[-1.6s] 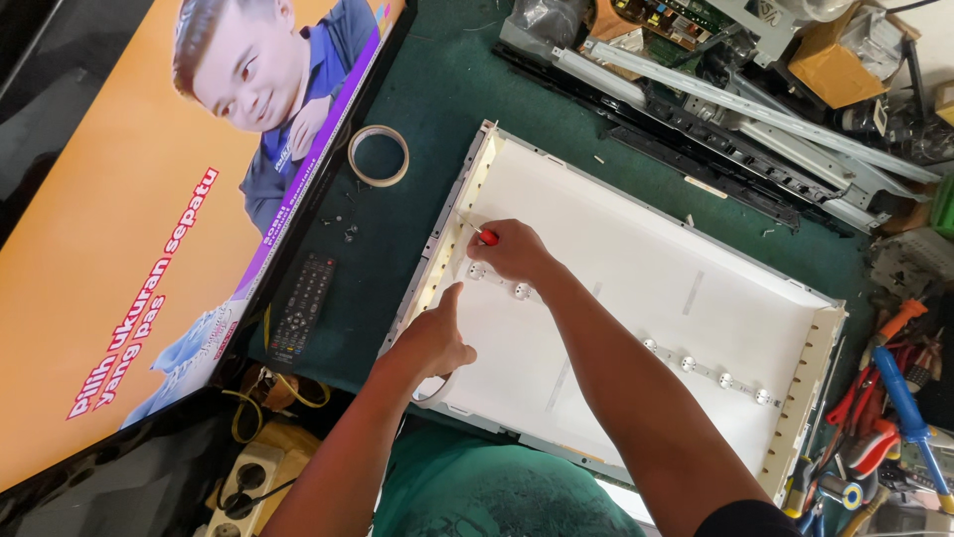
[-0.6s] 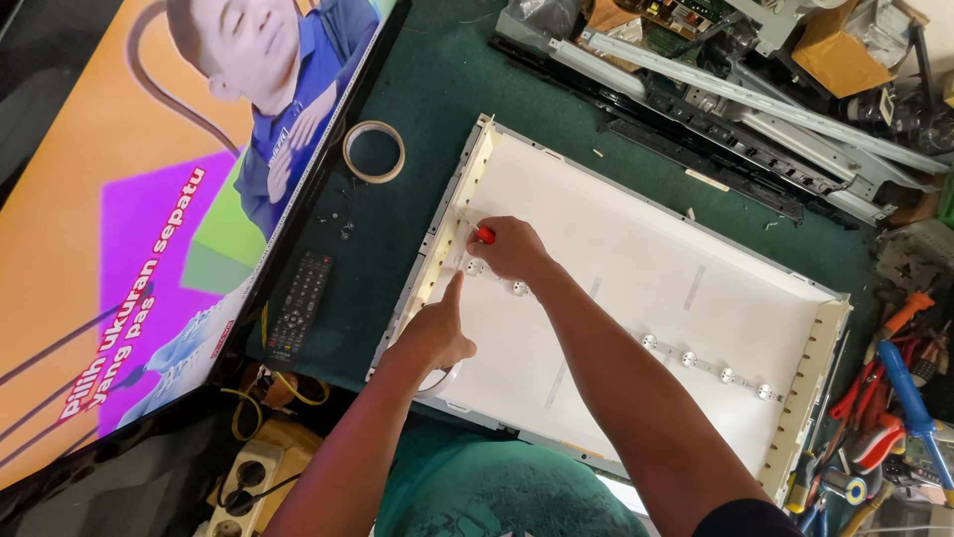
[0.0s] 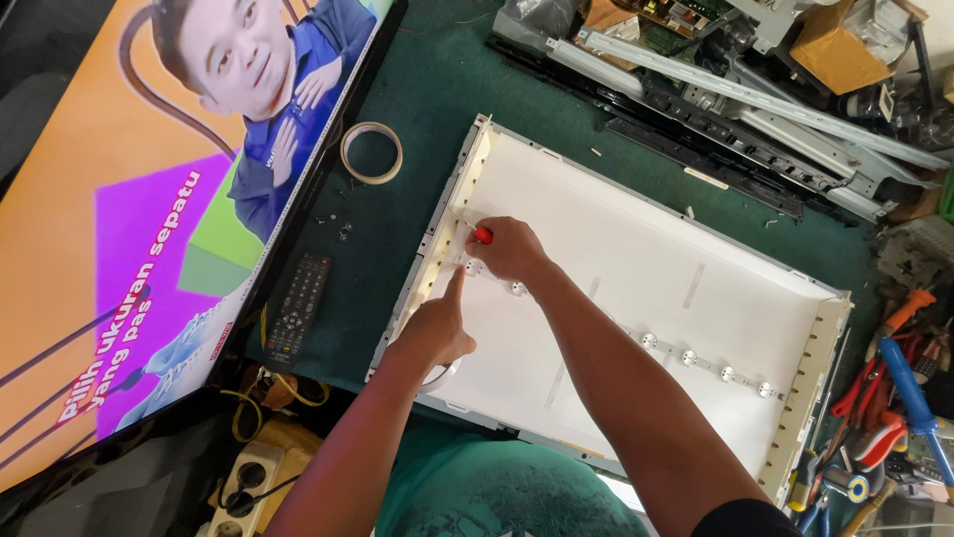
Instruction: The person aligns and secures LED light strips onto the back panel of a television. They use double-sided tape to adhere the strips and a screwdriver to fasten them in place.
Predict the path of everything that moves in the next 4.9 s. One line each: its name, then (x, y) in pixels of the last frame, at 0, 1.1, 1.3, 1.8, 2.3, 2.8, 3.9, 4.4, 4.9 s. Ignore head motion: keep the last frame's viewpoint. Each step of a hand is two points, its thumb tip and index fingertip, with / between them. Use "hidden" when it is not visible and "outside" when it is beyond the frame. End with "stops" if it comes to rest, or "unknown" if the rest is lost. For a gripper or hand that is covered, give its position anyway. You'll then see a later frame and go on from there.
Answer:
right hand: (470, 248)/(474, 249) (462, 244)/(463, 242) (460, 245)/(464, 242) (459, 244)/(461, 239) (459, 245)/(462, 241) (455, 257)/(462, 237) (453, 253)/(484, 222) stops

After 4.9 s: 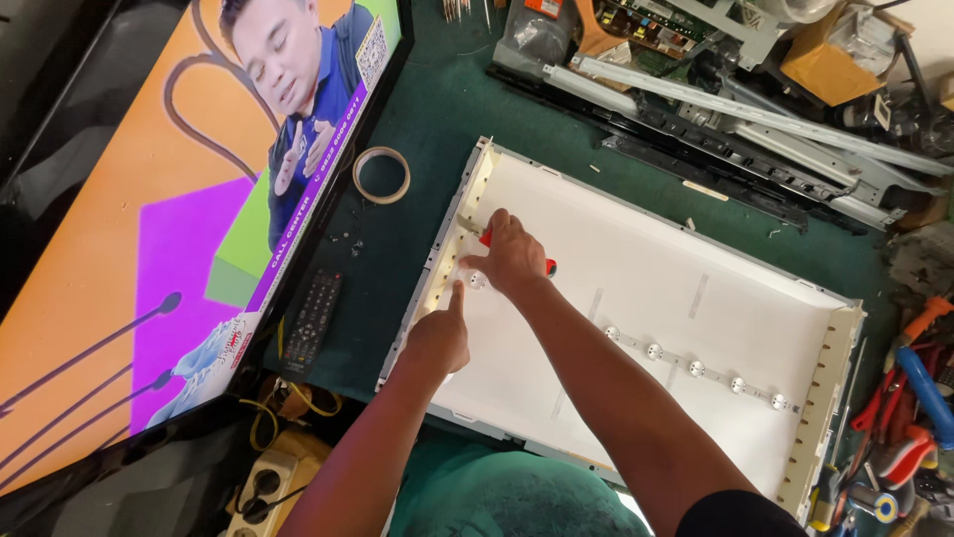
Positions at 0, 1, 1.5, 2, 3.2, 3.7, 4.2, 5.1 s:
red utility knife: (489, 239) (550, 233) (652, 447) (695, 504) outside outside outside (756, 503)
thin white double-sided tape roll: hidden hidden (566, 402) (643, 474) outside outside outside (657, 536)
left hand: (454, 346)/(459, 284) (462, 380)/(449, 303) (562, 435)/(544, 355) (638, 507)/(645, 440) outside outside/(718, 497) outside/(720, 503) outside/(688, 529)
right hand: (459, 268)/(489, 239) (505, 241)/(547, 234) (603, 438)/(607, 403) (662, 491)/(665, 493) outside outside outside/(731, 533) (721, 510)/(713, 491)

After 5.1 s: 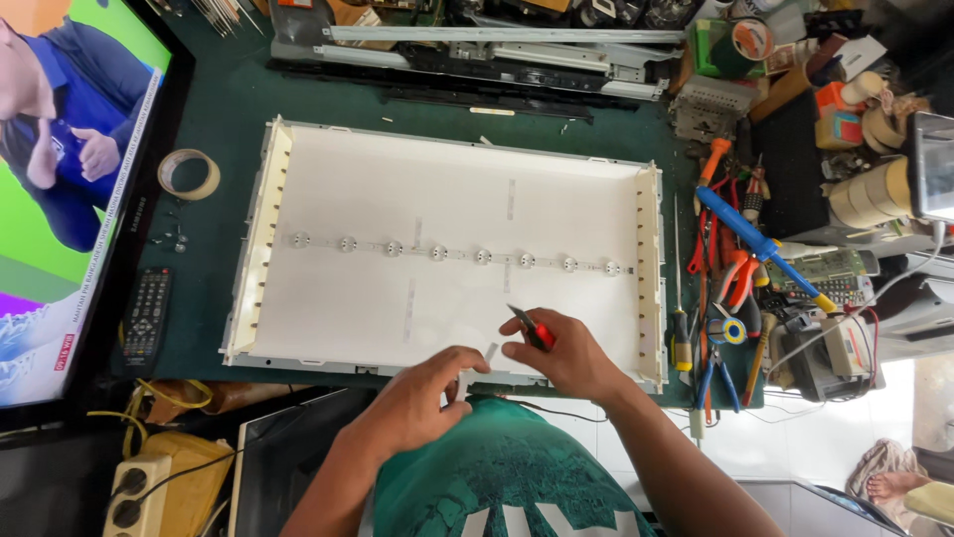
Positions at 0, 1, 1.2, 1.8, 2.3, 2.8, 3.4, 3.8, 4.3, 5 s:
red utility knife: (538, 333) (402, 226) (368, 221) (368, 220) (378, 225) (376, 225) (372, 226) (374, 228) (378, 230) (376, 222)
thin white double-sided tape roll: (461, 391) (303, 384) (289, 386) (284, 372) (287, 329) (305, 321) (311, 325) stops
short strip of tape: (492, 352) (375, 256) (361, 253) (359, 252) (369, 259) (365, 251) (366, 253) hidden hidden hidden
left hand: (466, 408)/(486, 375) (320, 368)/(317, 318) (307, 372)/(306, 325) (298, 361)/(305, 313) (324, 312)/(346, 271) (344, 307)/(361, 265) (352, 309)/(365, 265) (352, 304)/(363, 263) stops
right hand: (506, 346)/(506, 338) (385, 240)/(397, 245) (366, 239)/(376, 243) (368, 235)/(381, 234) (373, 244)/(383, 244) (373, 240)/(381, 242) (365, 253)/(378, 238) (368, 243)/(377, 236) (374, 247)/(379, 234) (370, 243)/(374, 220)

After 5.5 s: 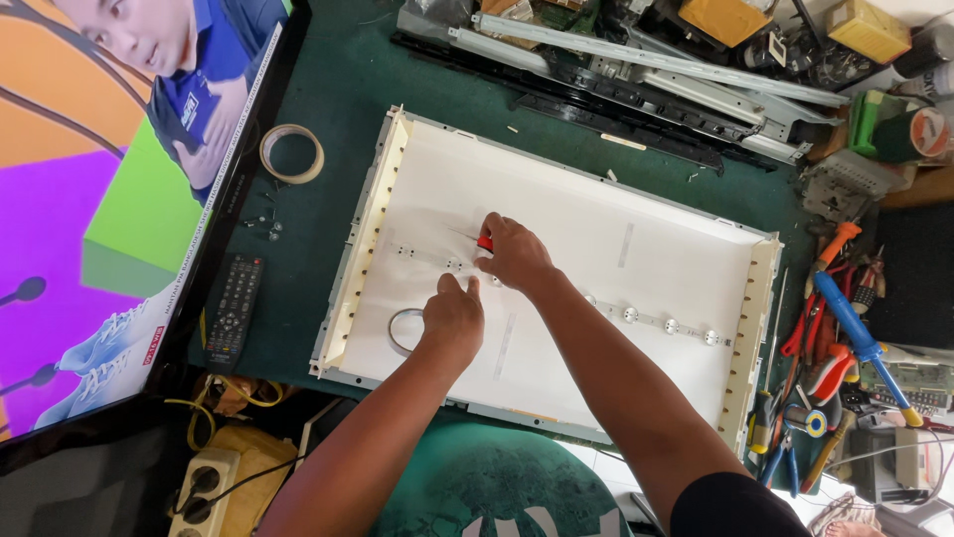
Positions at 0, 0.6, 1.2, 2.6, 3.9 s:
red utility knife: (484, 243) (490, 241) (492, 231) (489, 308) (625, 436)
thin white double-sided tape roll: (411, 331) (405, 327) (399, 335) (398, 381) (568, 457)
left hand: (460, 326)/(469, 284) (456, 321)/(470, 283) (450, 327)/(467, 286) (460, 331)/(444, 324) (576, 469)/(566, 426)
right hand: (482, 265)/(487, 241) (482, 265)/(493, 239) (477, 259)/(494, 235) (481, 314)/(487, 300) (599, 441)/(598, 449)

